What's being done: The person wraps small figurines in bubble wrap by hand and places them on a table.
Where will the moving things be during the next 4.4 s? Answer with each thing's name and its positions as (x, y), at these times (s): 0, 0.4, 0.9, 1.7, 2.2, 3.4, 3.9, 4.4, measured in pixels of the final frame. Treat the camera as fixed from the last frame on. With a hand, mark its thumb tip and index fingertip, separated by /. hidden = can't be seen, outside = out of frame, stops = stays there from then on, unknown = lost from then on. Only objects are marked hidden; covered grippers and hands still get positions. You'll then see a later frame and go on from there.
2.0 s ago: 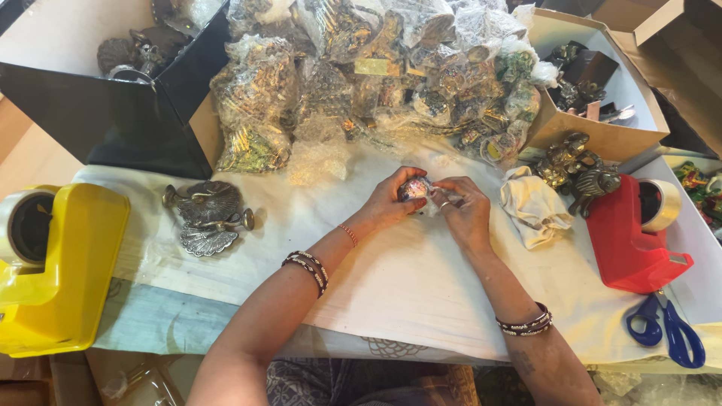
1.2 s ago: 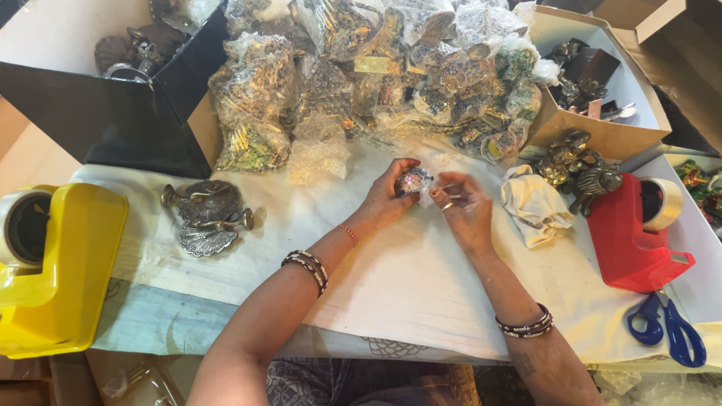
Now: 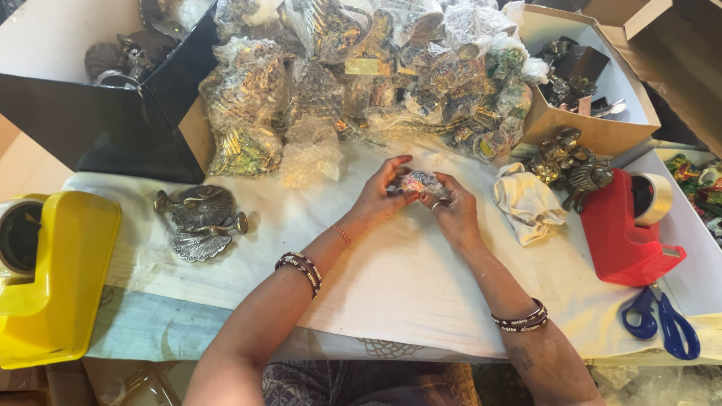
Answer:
small pink and dark figurine in bubble wrap: (417, 184) (403, 178) (405, 195) (431, 180) (430, 182) (423, 178) stops
left hand: (417, 198)/(413, 160) (411, 186)/(399, 169) (406, 179)/(401, 152) (413, 185)/(416, 182) (408, 194)/(409, 191) (410, 183)/(414, 167) (405, 179)/(403, 177) (416, 186)/(402, 177)
right hand: (420, 198)/(428, 175) (422, 194)/(432, 178) (402, 213)/(414, 182) (453, 173)/(441, 176) (454, 173)/(437, 178) (447, 177)/(435, 181) stops

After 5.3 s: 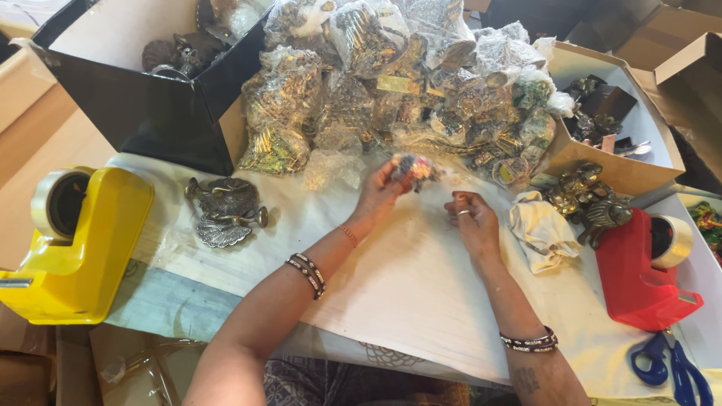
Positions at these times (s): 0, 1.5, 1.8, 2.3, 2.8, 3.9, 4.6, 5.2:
small pink and dark figurine in bubble wrap: (415, 170) (320, 35) (325, 28) (324, 48) stops
clear bubble wrap sheet: hidden hidden hidden hidden hidden hidden outside (409, 210)
left hand: (407, 177)/(409, 159) (327, 33)/(326, 31) (339, 10)/(319, 7) (410, 232)/(412, 204) (410, 230)/(411, 209) (413, 226)/(416, 213) (417, 214)/(414, 207) (380, 171)/(393, 160)
right hand: (459, 195)/(453, 195) (442, 210)/(444, 211) (443, 211)/(444, 211) (449, 209)/(453, 206) (446, 221)/(451, 207) outside outside (435, 233)/(413, 224)

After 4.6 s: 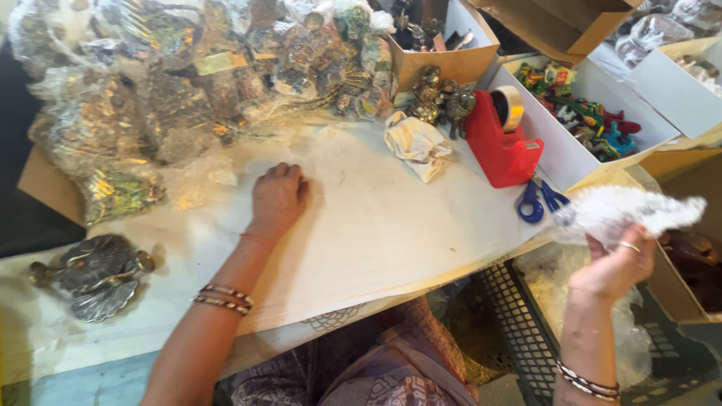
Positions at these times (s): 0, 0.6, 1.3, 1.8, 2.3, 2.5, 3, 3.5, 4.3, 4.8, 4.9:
clear bubble wrap sheet: (624, 212) (293, 184) (300, 183) (314, 171) (304, 178) (300, 182) (309, 185) (310, 197) (315, 191) (325, 174) (319, 171)
left hand: (305, 185)/(299, 180) (244, 160)/(257, 144) (277, 183)/(283, 156) (275, 172)/(281, 155) (293, 173)/(295, 172) (269, 160)/(274, 163) (297, 178)/(293, 168) (297, 190)/(308, 185) (286, 177)/(295, 179) (289, 172)/(291, 164) (285, 166)/(284, 159)
right hand: (641, 226)/(639, 215) (327, 195)/(303, 196) (317, 149)/(322, 124) (344, 146)/(347, 124) (318, 154)/(311, 136) (312, 171)/(307, 149) (334, 139)/(321, 144) (312, 168)/(313, 174) (327, 153)/(326, 154) (369, 126)/(374, 118) (376, 121)/(380, 113)

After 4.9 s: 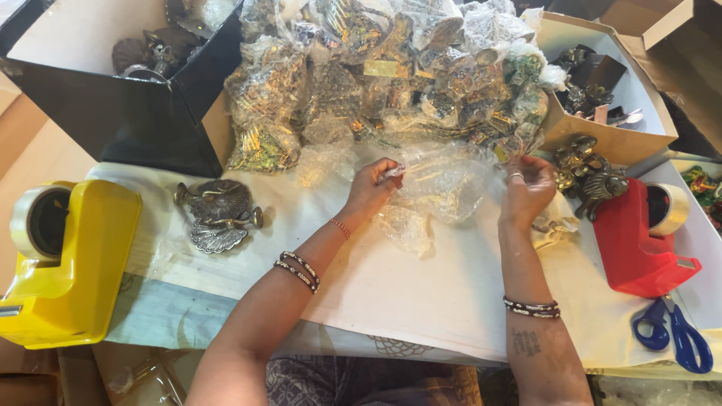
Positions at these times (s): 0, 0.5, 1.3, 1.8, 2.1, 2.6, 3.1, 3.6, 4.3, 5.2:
clear bubble wrap sheet: (434, 192) (420, 191) (435, 184) (425, 180) (421, 189) (419, 195) (419, 194) (422, 180) (423, 182) (435, 187)
left hand: (405, 176)/(406, 169) (392, 171)/(391, 156) (402, 178)/(403, 165) (383, 167)/(376, 154) (401, 180)/(406, 156) (414, 192)/(410, 186) (411, 182)/(406, 184) (385, 160)/(383, 164) (391, 164)/(391, 148) (430, 211)/(430, 181)
right hand: (510, 165)/(518, 159) (419, 201)/(419, 171) (410, 205)/(416, 192) (413, 218)/(404, 210) (427, 185)/(421, 175) (432, 186)/(433, 179) (413, 203)/(419, 190) (413, 208)/(416, 197) (455, 176)/(455, 167) (428, 201)/(435, 163)

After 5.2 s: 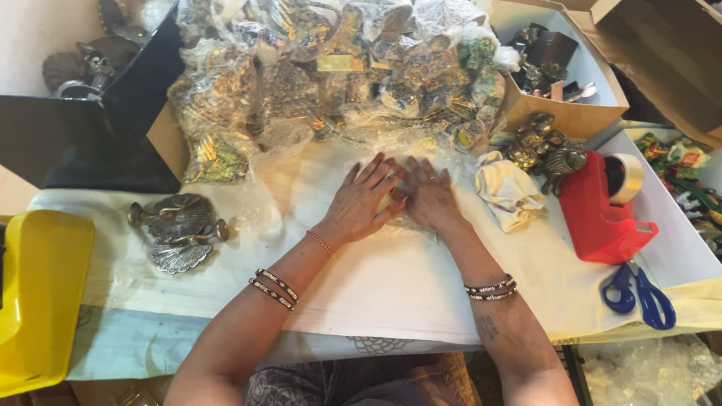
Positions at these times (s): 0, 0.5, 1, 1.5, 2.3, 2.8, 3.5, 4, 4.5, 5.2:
crumpled white cloth: (509, 192) (509, 192) (504, 189) (518, 210) (547, 237) stops
teal and green painted figurine: hidden outside outside outside hidden hidden outside outside outside (383, 192)
left hand: (400, 205)/(398, 175) (395, 219)/(389, 185) (395, 218)/(391, 187) (393, 216)/(390, 186) (392, 216)/(391, 187) (394, 218)/(393, 187) (394, 218)/(394, 187) (395, 217)/(394, 187) (402, 219)/(401, 189) (376, 189)/(379, 172)
right hand: (400, 195)/(402, 155) (409, 182)/(412, 166) (476, 182)/(489, 167) (505, 200)/(498, 187) outside outside outside outside outside (402, 186)/(401, 180)

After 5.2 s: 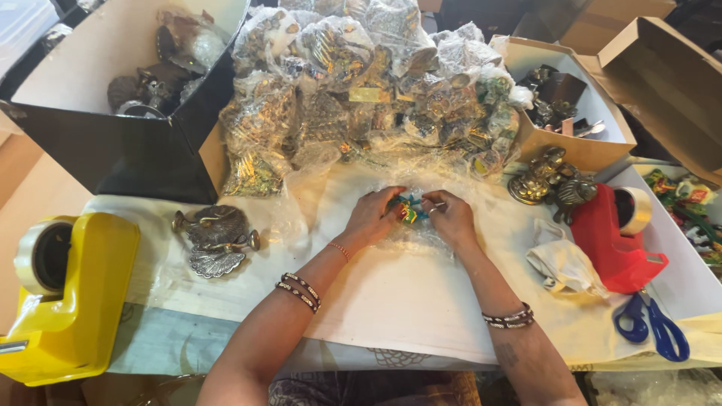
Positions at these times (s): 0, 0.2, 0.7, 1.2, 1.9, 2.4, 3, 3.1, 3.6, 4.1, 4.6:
left hand: (401, 207)/(404, 190) (399, 211)/(405, 196) (412, 252)/(406, 233) (413, 215)/(416, 212) (398, 207)/(403, 201) (399, 204)/(401, 192) (402, 196)/(400, 184) (415, 229)/(414, 195) (410, 206)/(401, 195) (380, 193)/(378, 186) (398, 204)/(388, 195)
right hand: (424, 205)/(424, 200) (427, 197)/(428, 194) (426, 201)/(422, 196) (430, 199)/(419, 200) (424, 205)/(421, 201) (409, 217)/(413, 207) (410, 227)/(411, 204) (412, 224)/(414, 203) (421, 204)/(419, 205) (421, 204)/(418, 201) (413, 218)/(413, 206)

